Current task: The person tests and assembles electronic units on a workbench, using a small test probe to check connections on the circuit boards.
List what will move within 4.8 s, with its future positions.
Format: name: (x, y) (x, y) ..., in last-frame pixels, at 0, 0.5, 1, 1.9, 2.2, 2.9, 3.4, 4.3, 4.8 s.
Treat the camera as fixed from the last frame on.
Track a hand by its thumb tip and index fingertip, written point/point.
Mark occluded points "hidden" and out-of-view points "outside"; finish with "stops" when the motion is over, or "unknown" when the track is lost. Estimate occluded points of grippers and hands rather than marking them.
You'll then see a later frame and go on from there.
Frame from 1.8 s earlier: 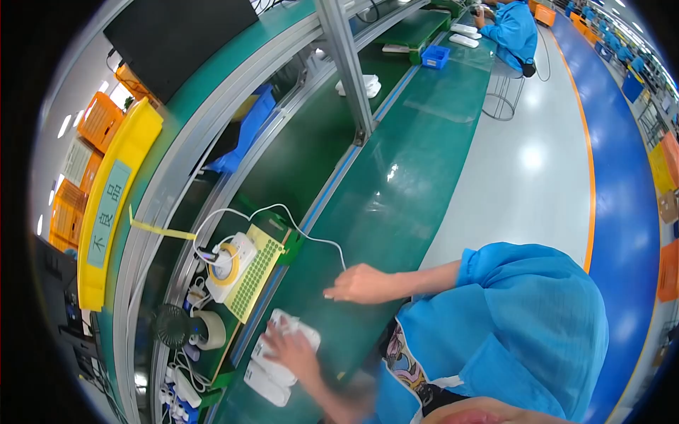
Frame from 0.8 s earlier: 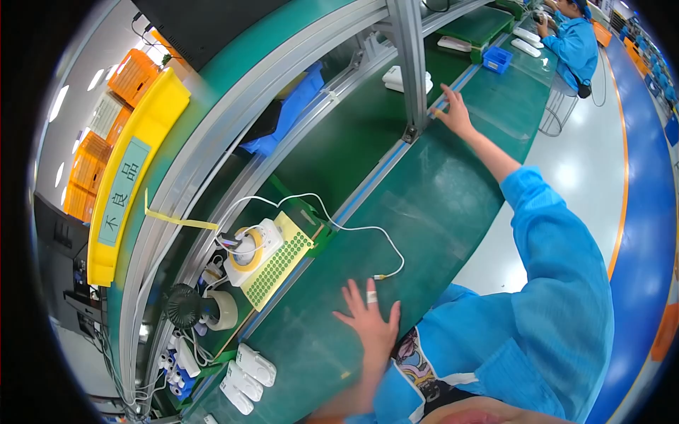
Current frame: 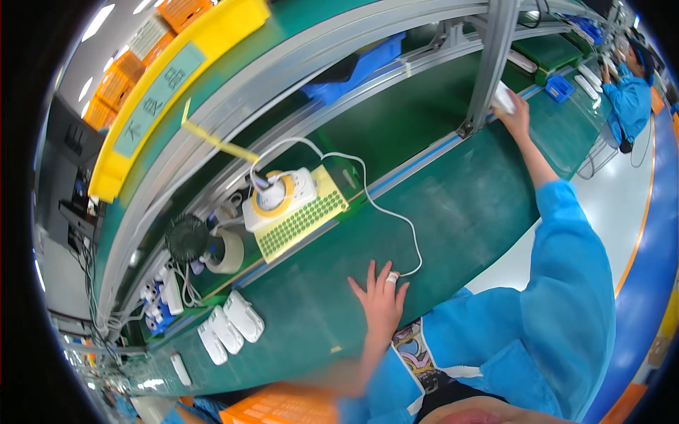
white test cable with plug: (369, 199) (383, 190) (385, 173) (382, 185) (384, 184) (385, 182) stops
white power bank: (501, 102) (448, 225) (343, 302) (360, 296) stops
white power bank: (505, 96) (452, 215) (387, 263) (403, 244) stops
left hand: (406, 284)/(397, 272) (368, 279)/(369, 275) (353, 294)/(344, 291) (388, 308)/(339, 278) (389, 310)/(341, 278) (388, 311)/(345, 279) (295, 240)/(291, 236) (341, 230)/(335, 230) (337, 278)/(334, 276)
right hand: (500, 109)/(512, 89) (471, 233)/(471, 198) (396, 290)/(381, 274) (388, 287)/(384, 283) (388, 288)/(385, 284) (384, 288)/(387, 285) (388, 291)/(388, 289) (398, 293)/(390, 292) (399, 291)/(387, 287)

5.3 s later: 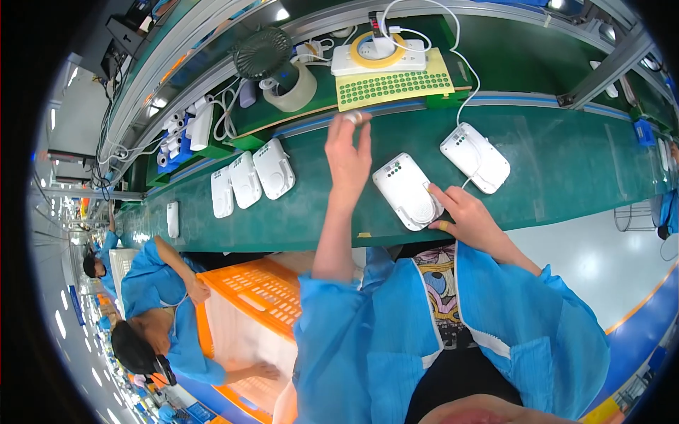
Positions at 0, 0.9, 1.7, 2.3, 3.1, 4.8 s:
white test cable with plug: (469, 96) (466, 97) (457, 101) (466, 112) (464, 114) (458, 113)
white power bank: (407, 191) (401, 190) (422, 177) (422, 177) (422, 177) (307, 169)
white power bank: (475, 158) (475, 158) (475, 158) (456, 173) (447, 177) (351, 162)
left hand: (364, 128)/(362, 117) (349, 113)/(344, 108) (420, 165)/(416, 161) (457, 193)/(458, 186) (432, 170)/(431, 165) (368, 189)/(369, 161)
right hand: (433, 228)/(429, 187) (427, 222)/(425, 185) (473, 178)/(471, 169) (485, 178)/(486, 173) (460, 181)/(467, 182) (449, 201)/(445, 175)

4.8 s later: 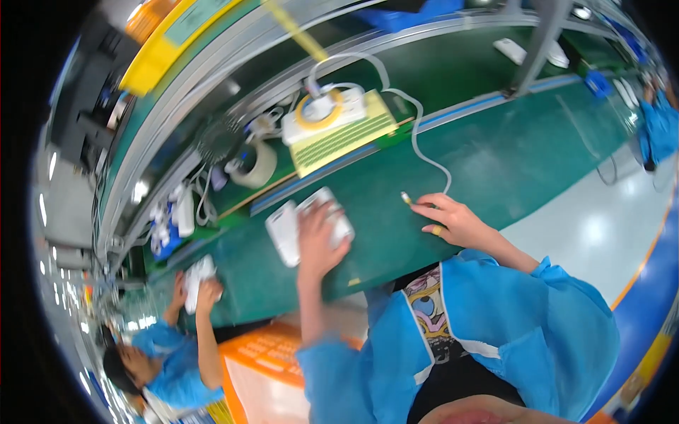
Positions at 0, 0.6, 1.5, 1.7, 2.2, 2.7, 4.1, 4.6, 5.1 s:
white power bank: (287, 233) (238, 256) stops
white power bank: (327, 217) (260, 239) stops
white power bank: (510, 50) (510, 50) (546, 101) (528, 134) (400, 216) (399, 219) (356, 222) (352, 228) (362, 228)
white power bank: (555, 56) (555, 56) (555, 56) (555, 56) (555, 56) (530, 49) (392, 206) stops
white power bank: (558, 51) (558, 51) (558, 51) (558, 51) (558, 51) (530, 44) (443, 193) stops
left hand: (350, 237)/(344, 212) (391, 232)/(389, 209) (378, 218)/(395, 218) (374, 218)/(394, 217) (371, 219)/(380, 210) (381, 221)/(384, 213) (370, 220)/(371, 206) (401, 241)/(394, 230) (397, 246)/(358, 215)
right hand: (427, 229)/(417, 206) (529, 86)/(537, 76) (548, 119)/(560, 110) (532, 163)/(547, 140) (512, 132)/(520, 112) (528, 64)/(546, 48) (450, 221)/(444, 188) (403, 242)/(392, 230) (399, 228)/(398, 223)

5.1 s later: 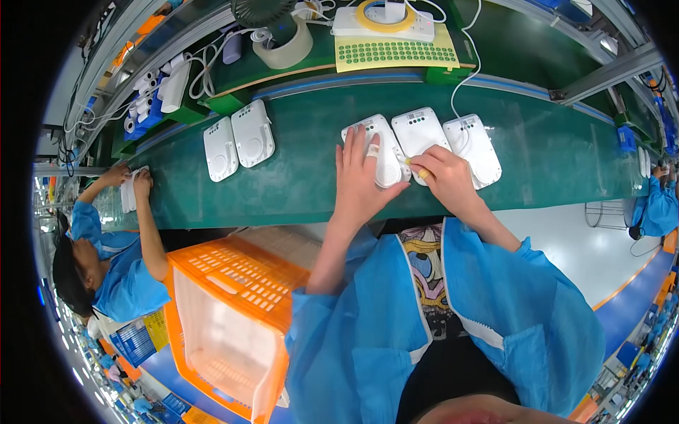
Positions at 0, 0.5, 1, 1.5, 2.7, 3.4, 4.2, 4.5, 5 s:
white power bank: (377, 152) (384, 161) (383, 162) (385, 164) (385, 164) (387, 163) (380, 165) stops
white power bank: (422, 139) (422, 139) (422, 139) (422, 139) (422, 139) (422, 139) (411, 147) stops
left hand: (404, 184)/(377, 137) (409, 194)/(384, 149) (404, 193)/(385, 152) (351, 69)/(351, 57) (367, 134)/(365, 130) (368, 132)/(362, 115) (419, 188)/(421, 150) (417, 189)/(419, 152) (349, 67)/(349, 57)
right hand: (416, 166)/(416, 161) (415, 171)/(424, 170) (410, 171)/(414, 169) (409, 172)/(414, 170) (416, 191)/(411, 172) (405, 199)/(403, 179) (441, 161)/(445, 161) (433, 159)/(437, 161) (432, 161)/(437, 160)

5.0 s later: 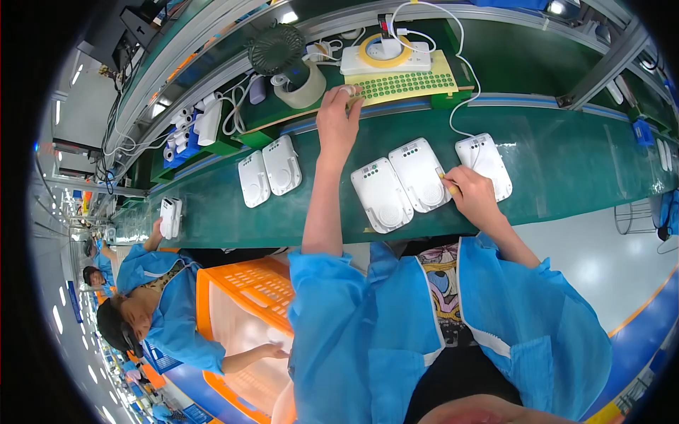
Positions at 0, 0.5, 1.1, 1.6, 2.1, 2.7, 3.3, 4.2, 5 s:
white test cable with plug: (464, 103) (467, 101) (462, 101) (459, 104) (464, 111) (464, 117) (468, 105) (462, 112) (475, 124)
white power bank: (484, 165) (484, 165) (484, 165) (484, 165) (483, 165) (458, 171) (452, 167) stops
left hand: (361, 101)/(359, 93) (374, 110)/(371, 105) (408, 144)/(406, 139) (409, 144)/(406, 134) (484, 196)/(478, 158) (451, 201)/(452, 164) (386, 118)/(386, 104) (419, 133)/(416, 128) (429, 136)/(431, 123)
right hand: (445, 183)/(450, 182) (450, 188)/(448, 181) (443, 203)/(442, 176) (444, 202)/(445, 183) (510, 169)/(511, 164) (479, 180)/(486, 181) (473, 174)/(480, 175) (470, 172)/(477, 173) (472, 175)/(477, 168)

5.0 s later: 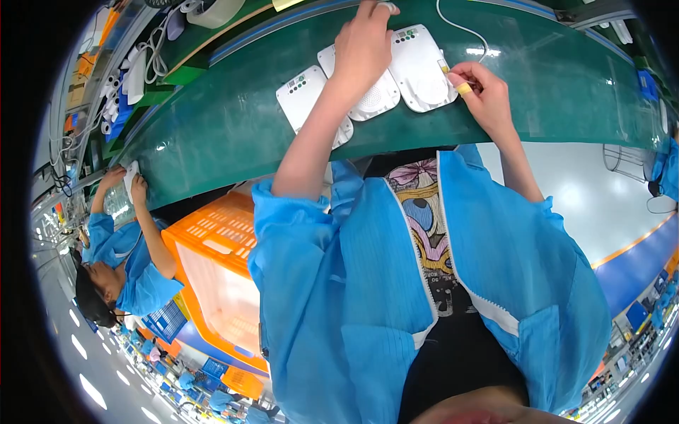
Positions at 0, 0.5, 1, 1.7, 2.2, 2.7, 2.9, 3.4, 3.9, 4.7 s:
white test cable with plug: (451, 23) (450, 24) (446, 4) outside outside (415, 11) (415, 11) (415, 11) (409, 16) (406, 12)
white power bank: (310, 104) (310, 104) (310, 104) (178, 126) (150, 144) (127, 149) (127, 149) (127, 149) hidden hidden
white power bank: (366, 87) (366, 87) (321, 69) (219, 103) (180, 127) (141, 141) (141, 141) (141, 141) hidden hidden
white power bank: (421, 69) (414, 62) (401, 62) (287, 97) (229, 102) (169, 137) (146, 125) stops
white power bank: outside outside outside outside outside outside outside outside (601, 47) (412, 39)
left hand: (387, 32)/(390, 18) (430, 89)/(437, 60) (406, 107)/(395, 77) (293, 95)/(254, 81) (297, 91)/(266, 72) (217, 116)/(189, 111) (325, 97)/(298, 70) (423, 123)/(419, 91) (402, 114)/(399, 111) (394, 107)/(404, 84)
right hand: (448, 79)/(453, 72) (440, 106)/(441, 62) (461, 83)/(462, 59) (381, 92)/(371, 67) (417, 76)/(405, 62) (482, 69)/(486, 54) (566, 54)/(569, 49) outside (586, 56)/(607, 58) (591, 29)/(625, 34)

